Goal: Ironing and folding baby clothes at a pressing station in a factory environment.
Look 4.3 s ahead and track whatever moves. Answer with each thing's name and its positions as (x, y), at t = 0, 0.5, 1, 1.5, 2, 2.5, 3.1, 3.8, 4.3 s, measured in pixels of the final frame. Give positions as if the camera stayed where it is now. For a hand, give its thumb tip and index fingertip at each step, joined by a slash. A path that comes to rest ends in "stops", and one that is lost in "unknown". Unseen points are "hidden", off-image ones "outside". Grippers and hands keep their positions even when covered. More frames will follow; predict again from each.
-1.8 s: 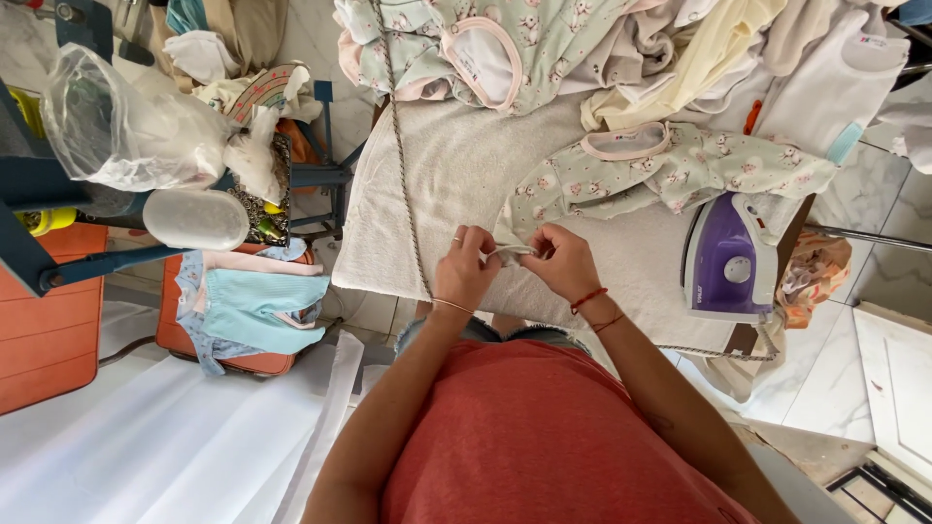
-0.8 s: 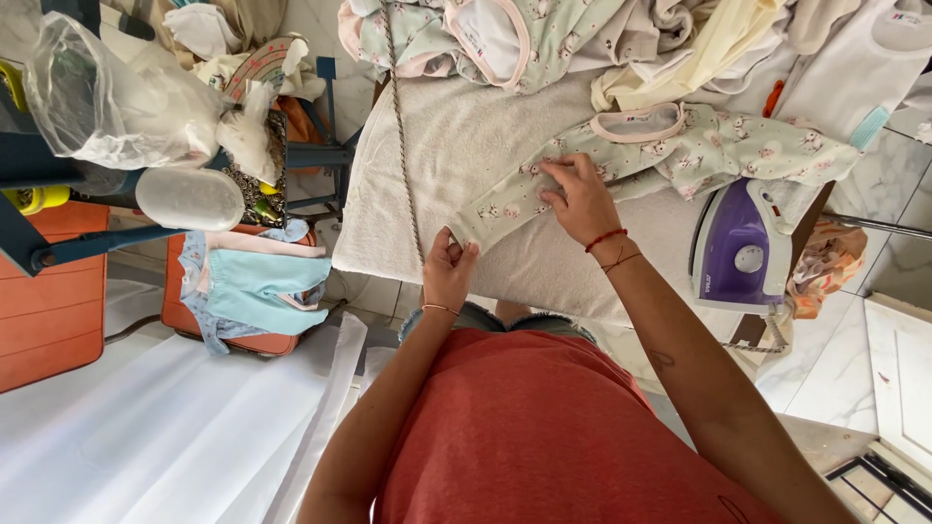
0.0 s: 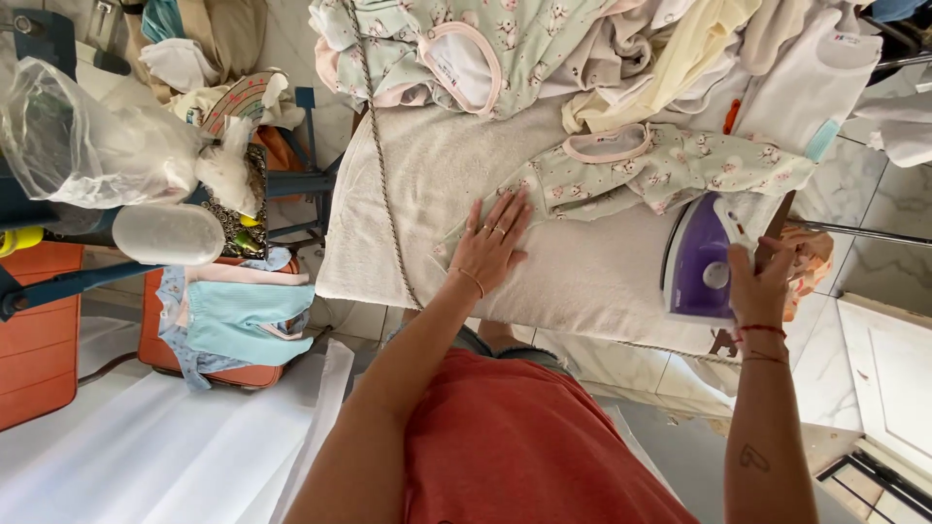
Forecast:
purple and white iron: (709, 259) (543, 265) (478, 198) (481, 210) (482, 217) (441, 275) (443, 265) (509, 283) (461, 228)
left hand: (526, 256)/(531, 205) (456, 313)/(457, 284) (437, 301)/(441, 276) (438, 306)/(442, 279) (439, 306)/(441, 279) (390, 295)/(401, 285) (380, 291)/(390, 284) (371, 294)/(380, 286) (374, 287)/(385, 278)
right hand: (735, 249)/(759, 245) (562, 260)/(567, 229) (496, 177)/(513, 154) (502, 194)/(521, 170) (503, 200)/(521, 176) (454, 284)/(448, 251) (454, 274)/(448, 244) (516, 304)/(500, 272) (485, 274)/(450, 238)

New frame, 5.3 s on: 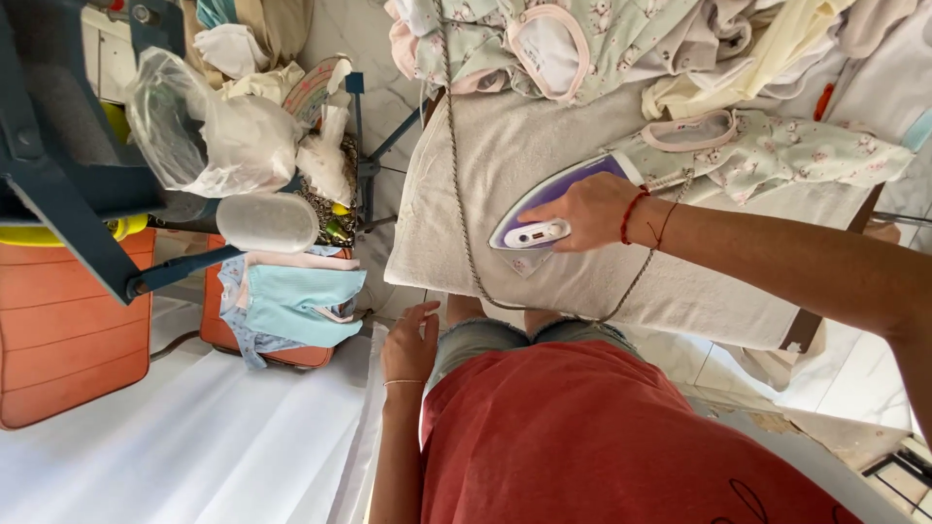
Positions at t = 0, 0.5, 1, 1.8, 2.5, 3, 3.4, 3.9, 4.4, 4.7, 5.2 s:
purple and white iron: (556, 208) (534, 187) (724, 306) (750, 310) (750, 310) (750, 310) (750, 310) (750, 310) (750, 310) (750, 310) (759, 322)
green printed baby bodysuit: (724, 153) (724, 153) (743, 158) (806, 161) outside (609, 215) (617, 215) (630, 215) (626, 218) (633, 216) (615, 218)
left hand: (433, 320)/(439, 308) (457, 311)/(462, 301) (586, 189)/(583, 172) (792, 141)/(809, 126) (876, 48)/(886, 71) (505, 128)/(500, 128) (615, 168)/(613, 167) (680, 146)/(686, 150) (671, 140)/(693, 114) (644, 179)/(649, 170) (567, 177)/(568, 136)
right hand: (560, 249)/(520, 217) (535, 214)/(527, 171) (742, 313)/(776, 280) (819, 140)/(804, 119) (864, 431)/(873, 412) (538, 346)/(525, 327) (671, 255)/(683, 254) (673, 253)/(679, 254) (683, 265)/(705, 256) (796, 276)/(813, 271) (793, 307)/(814, 287)

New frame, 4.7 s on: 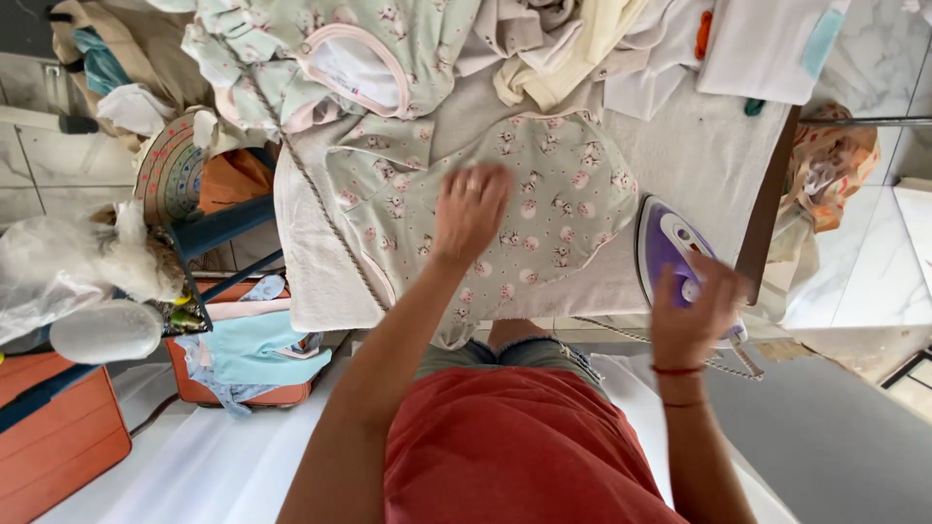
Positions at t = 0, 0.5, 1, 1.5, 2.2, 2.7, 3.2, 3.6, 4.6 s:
purple and white iron: (680, 259) (687, 293) (484, 176) (454, 199) (507, 172) (555, 289) (706, 249) (717, 254) (717, 254)
green printed baby bodysuit: (502, 226) (486, 230) (436, 259) (440, 264) (442, 245) (457, 232) (483, 221) (475, 222) (454, 210)
left hand: (504, 184)/(506, 172) (429, 197)/(411, 156) (344, 237)/(326, 205) (346, 233)/(332, 201) (348, 235)/(336, 202) (353, 288)/(354, 280) (459, 351)/(448, 343) (455, 364)/(448, 363) (421, 293)/(409, 275)
right hand: (676, 260)/(689, 255) (678, 297)/(697, 269) (449, 212)/(432, 173) (411, 243)/(389, 207) (472, 204)/(458, 165) (535, 326)/(520, 290) (699, 246)/(729, 236) (578, 268)/(568, 263) (449, 301)/(459, 290)

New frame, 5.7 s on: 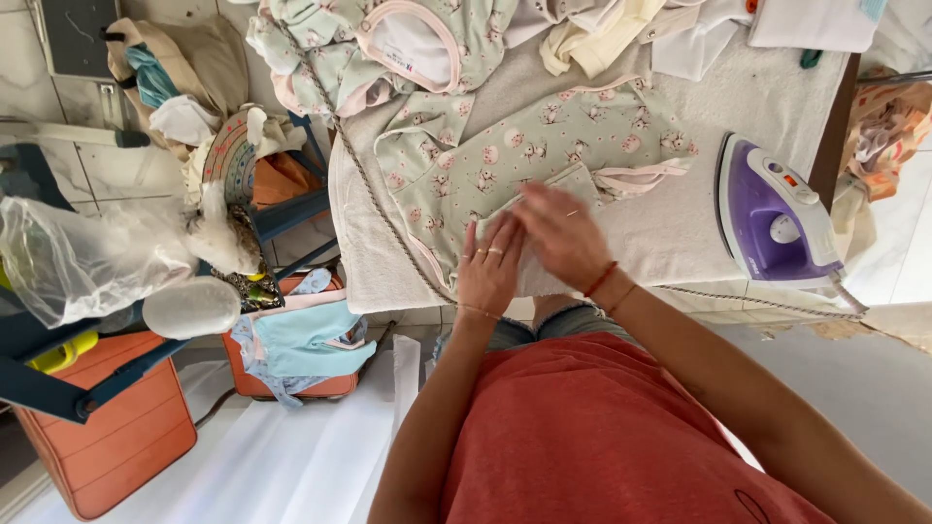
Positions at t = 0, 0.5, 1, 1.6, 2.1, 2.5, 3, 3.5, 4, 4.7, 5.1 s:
green printed baby bodysuit: (517, 167) (526, 172) (519, 173) (525, 192) (573, 171) (561, 182) (581, 169) (569, 177) (609, 159) (605, 148) (603, 152)
left hand: (511, 242)/(525, 225) (440, 222)/(431, 196) (399, 139)/(392, 153) (409, 217)/(413, 219) (494, 244)/(484, 210) (485, 207)/(469, 196) (517, 220)/(495, 175) (454, 230)/(422, 229) (575, 125)/(581, 141) (552, 118)/(540, 131) (593, 110)/(576, 120)
right hand: (525, 224)/(506, 203) (602, 181)/(616, 128) (577, 89)/(575, 91) (613, 132)/(616, 145) (496, 183)/(499, 150) (570, 174)/(580, 136) (500, 196)/(502, 161) (480, 258)/(480, 202) (691, 128)/(596, 127) (670, 94)/(677, 87) (664, 114)/(670, 108)

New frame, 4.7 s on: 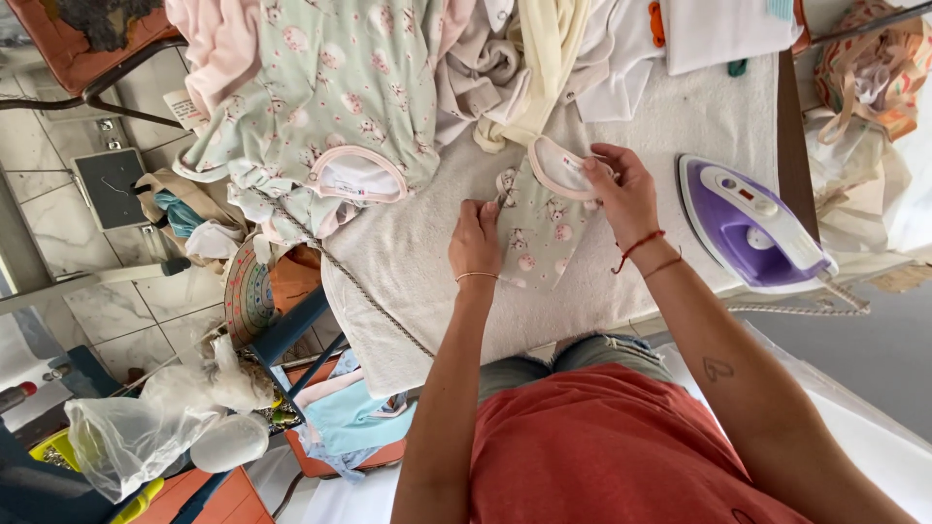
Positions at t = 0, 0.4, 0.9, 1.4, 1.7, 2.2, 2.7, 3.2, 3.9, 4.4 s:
green printed baby bodysuit: (546, 215) (548, 217) (548, 209) (533, 219) (518, 224) (547, 207) outside outside stops
green printed baby bodysuit: (342, 84) (342, 84) (342, 84) (342, 84) (342, 84) (342, 84) (342, 84) (342, 84) (360, 38) (496, 308)
left hand: (490, 202)/(486, 212) (525, 186)/(515, 194) (509, 164)/(504, 167) (486, 232)/(479, 240) (472, 253)/(460, 257) (549, 216)/(529, 203) (567, 127)/(525, 60) (430, 232)/(413, 220) (278, 180)/(253, 172) outside/(390, 515)
right hand: (586, 160)/(595, 148) (590, 174)/(596, 165) (586, 163)/(598, 153) (489, 225)/(477, 191) (506, 204)/(492, 169) (548, 200)/(558, 199) outside outside (586, 253)/(575, 232) (522, 326)/(521, 253)

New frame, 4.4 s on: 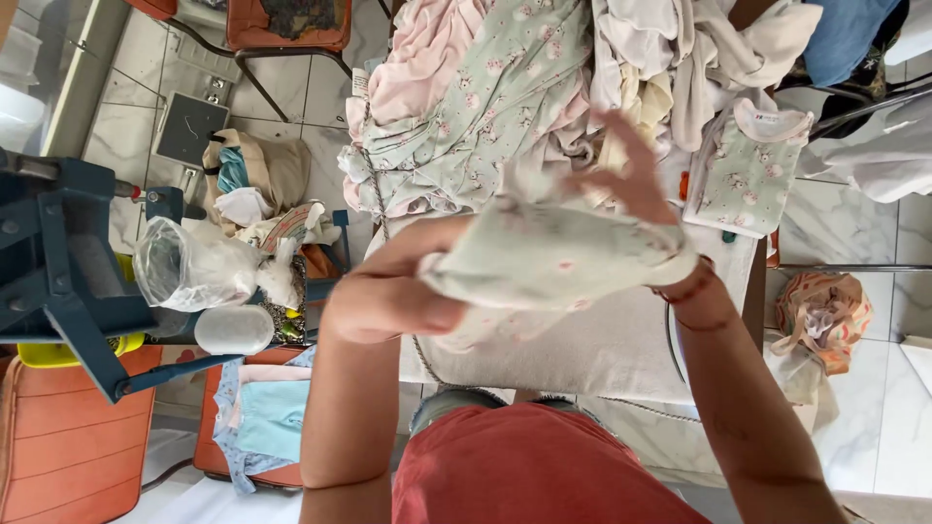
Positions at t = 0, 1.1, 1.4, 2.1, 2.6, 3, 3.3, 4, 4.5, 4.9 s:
purple and white iron: (679, 338) (679, 338) (679, 338) (679, 338) (679, 338) (679, 338) (679, 338) (679, 338) (703, 343) (713, 355)
green printed baby bodysuit: (550, 262) (553, 279) (547, 273) (539, 303) (543, 311) (541, 311) (523, 310) (532, 299) stops
left hand: (441, 325)/(523, 254) (467, 318)/(442, 314) (469, 324)/(455, 331) (449, 352)/(437, 353) (442, 359)/(428, 350) (455, 261)/(434, 246) (463, 260)/(434, 253) (461, 232)/(443, 234) (461, 310)/(444, 297) (544, 323)/(536, 317)
right hand: (591, 243)/(620, 183) (629, 343)/(637, 339) (624, 311)/(630, 318) (602, 374)/(632, 357) (618, 377)/(661, 353) (609, 282)/(628, 264) (586, 308)/(591, 302) (609, 251)/(613, 250) (712, 327)/(736, 325) (721, 337)/(740, 332)

